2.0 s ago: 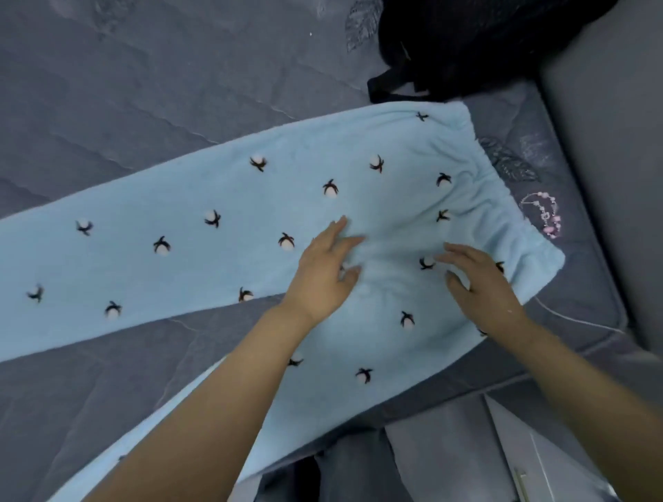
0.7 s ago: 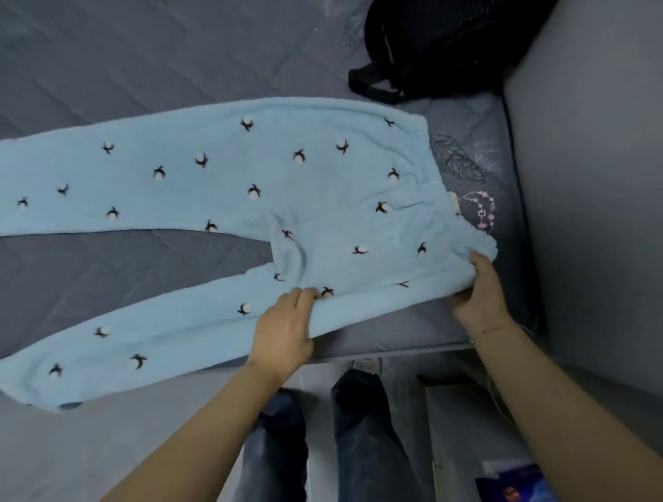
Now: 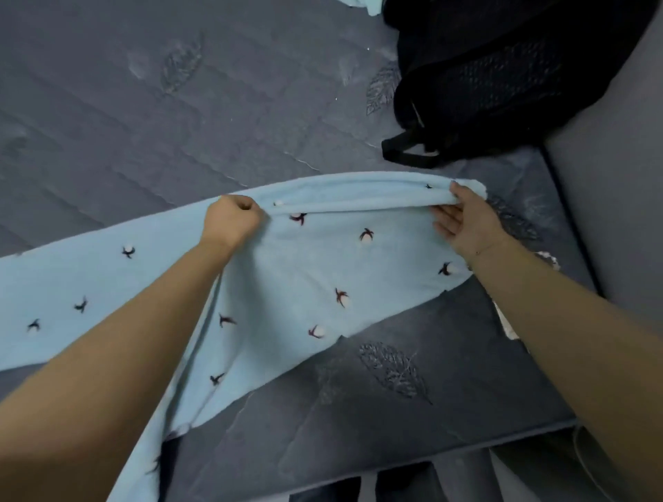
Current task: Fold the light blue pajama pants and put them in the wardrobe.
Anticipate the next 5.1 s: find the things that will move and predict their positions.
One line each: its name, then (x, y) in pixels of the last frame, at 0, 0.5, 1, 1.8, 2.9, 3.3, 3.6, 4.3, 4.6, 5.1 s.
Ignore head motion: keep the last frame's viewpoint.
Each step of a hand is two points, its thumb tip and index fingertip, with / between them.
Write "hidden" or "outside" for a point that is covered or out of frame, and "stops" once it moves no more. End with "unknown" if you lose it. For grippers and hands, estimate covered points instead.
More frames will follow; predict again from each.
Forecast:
light blue pajama pants: (275, 269) (297, 249) (259, 249) (197, 290) (114, 277) (68, 278) (99, 262) (139, 288) (166, 278) (166, 265)
left hand: (256, 214)/(260, 222) (285, 188)/(277, 179) (336, 237)/(320, 204) (134, 450)/(111, 409) (11, 355)/outside outside outside outside (19, 273)/(15, 276) (60, 298)/(54, 263)
right hand: (446, 183)/(436, 190) (415, 183)/(410, 188) (391, 219)/(399, 188) (158, 394)/(162, 361) (88, 269)/(98, 275) (63, 271)/(69, 263) (62, 243)/(84, 236) (132, 229)/(138, 222) (157, 220)/(166, 219) (109, 272)/(109, 243)

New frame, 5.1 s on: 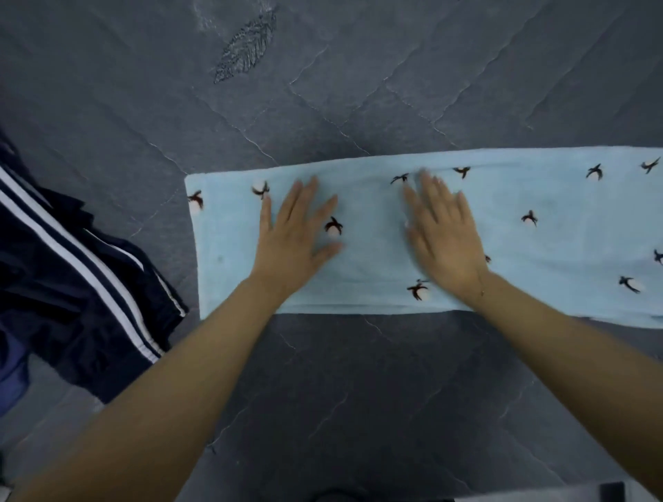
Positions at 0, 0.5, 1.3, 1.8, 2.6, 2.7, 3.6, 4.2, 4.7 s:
light blue pajama pants: (549, 233) (549, 233) (572, 236) (607, 243) (577, 246) (610, 246) (644, 267) (602, 235) (582, 215)
left hand: (333, 242)/(327, 197) (428, 293)/(442, 244) (513, 283)/(514, 254) (517, 285)/(514, 254) (524, 282)/(529, 254) (585, 263)/(602, 244) outside (610, 346)/(616, 302) (652, 244)/(629, 232)
right hand: (410, 222)/(411, 186) (550, 346)/(556, 327) (650, 340)/(641, 338) outside/(648, 296) (652, 342)/(623, 331) (651, 343)/(618, 346) outside outside outside

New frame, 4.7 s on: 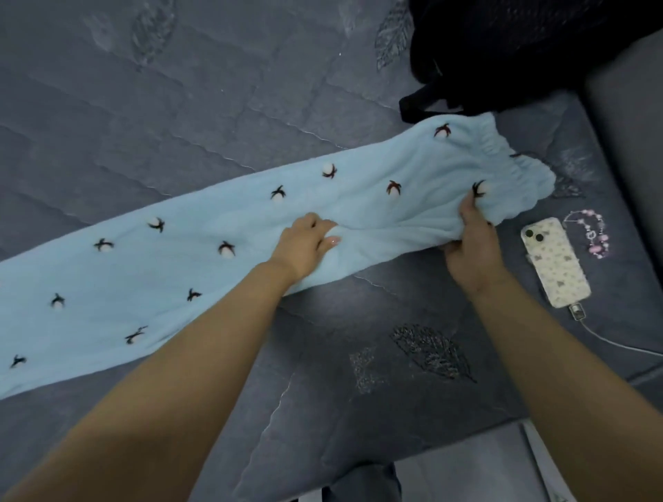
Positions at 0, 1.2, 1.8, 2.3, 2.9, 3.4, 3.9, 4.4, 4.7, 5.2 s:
light blue pajama pants: (269, 228) (163, 274) (87, 291) (42, 307) (91, 299) (91, 299) (102, 294) (226, 352) (154, 338) (170, 323)
left hand: (338, 235)/(335, 226) (65, 297)/(67, 272) outside outside (26, 316)/(6, 286) (138, 345)/(117, 310) (200, 342)/(165, 323) (246, 442)/(235, 408) (40, 459)/(74, 410) (85, 372)/(82, 383)
right hand: (463, 192)/(455, 189) (240, 305)/(224, 257) (167, 323)/(153, 299) (125, 339)/(114, 309) (150, 282)/(145, 249) (200, 247)/(207, 234) (193, 252)/(212, 245) (343, 321)/(317, 326) (141, 368)/(127, 315) (130, 352)/(118, 313)

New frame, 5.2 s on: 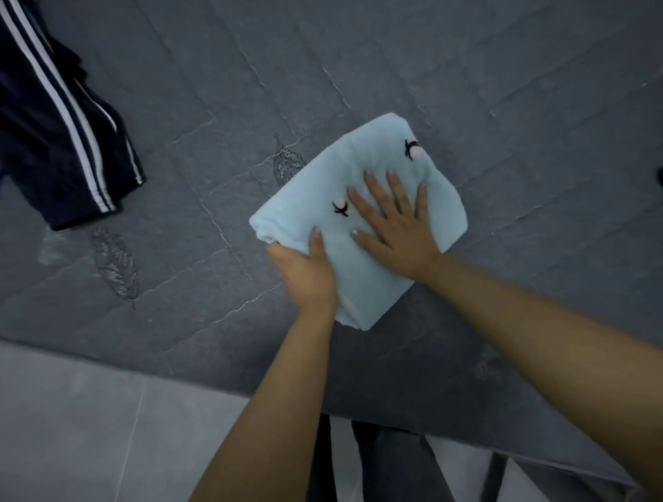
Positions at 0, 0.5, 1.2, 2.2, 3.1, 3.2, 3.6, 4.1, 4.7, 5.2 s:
light blue pajama pants: (357, 223) (337, 226) (328, 287) hidden hidden hidden hidden hidden hidden hidden
left hand: (319, 226)/(290, 230) (278, 257)/(275, 251) (244, 320)/(275, 303) unknown
right hand: (355, 231)/(354, 192) (374, 168)/(383, 179) (366, 261)/(360, 261) unknown

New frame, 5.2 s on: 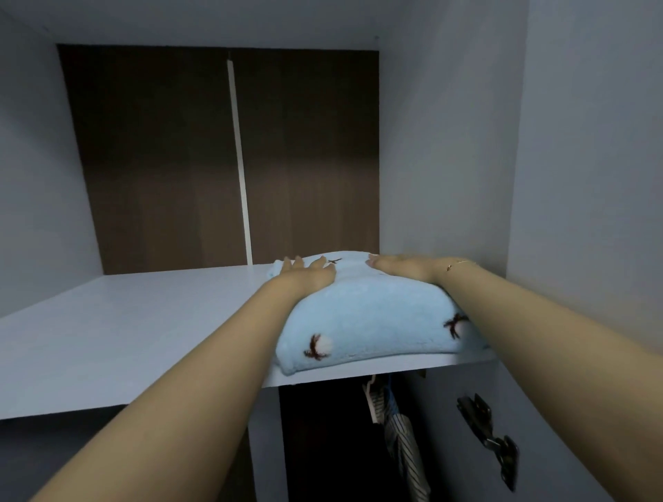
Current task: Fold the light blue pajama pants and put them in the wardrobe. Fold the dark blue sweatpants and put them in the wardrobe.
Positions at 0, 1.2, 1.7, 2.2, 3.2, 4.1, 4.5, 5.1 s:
left hand: (328, 265)/(320, 255) outside unknown
right hand: (364, 258)/(367, 256) outside unknown

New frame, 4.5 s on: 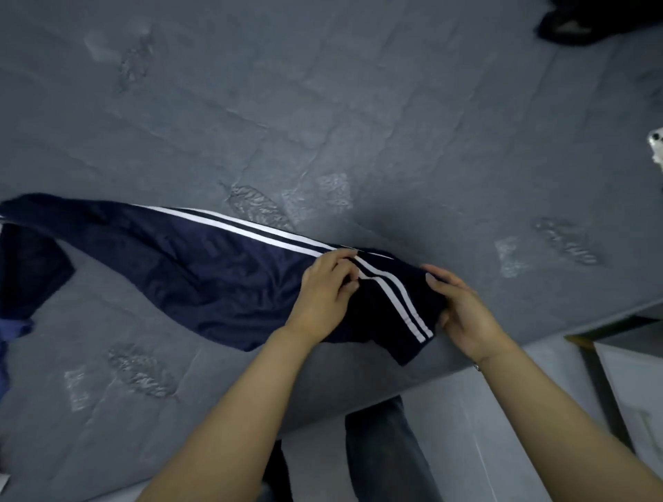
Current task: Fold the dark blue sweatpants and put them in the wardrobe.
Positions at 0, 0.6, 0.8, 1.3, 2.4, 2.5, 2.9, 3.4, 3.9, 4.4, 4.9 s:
dark blue sweatpants with white stripes: (192, 264) (278, 251) (266, 256) (620, 281) (555, 221) (498, 237) (440, 249) (454, 265) (454, 261) (417, 212) (315, 167)
left hand: (351, 280)/(356, 279) (413, 239)/(403, 240) (400, 221)/(394, 228) (635, 124)/(624, 114) (367, 243)/(367, 222) (320, 254)/(316, 240) (297, 361)/(299, 359) (299, 296)/(292, 299) (284, 286)/(269, 284) (207, 277)/(188, 279) (126, 204)/(105, 208)
right hand: (425, 277)/(418, 266) (499, 317)/(499, 307) (520, 324)/(504, 334) outside (469, 276)/(485, 247) (426, 283)/(441, 257) (386, 277)/(394, 279) (410, 315)/(407, 316) (396, 271)/(403, 246) (334, 223)/(337, 219) (279, 147)/(282, 136)

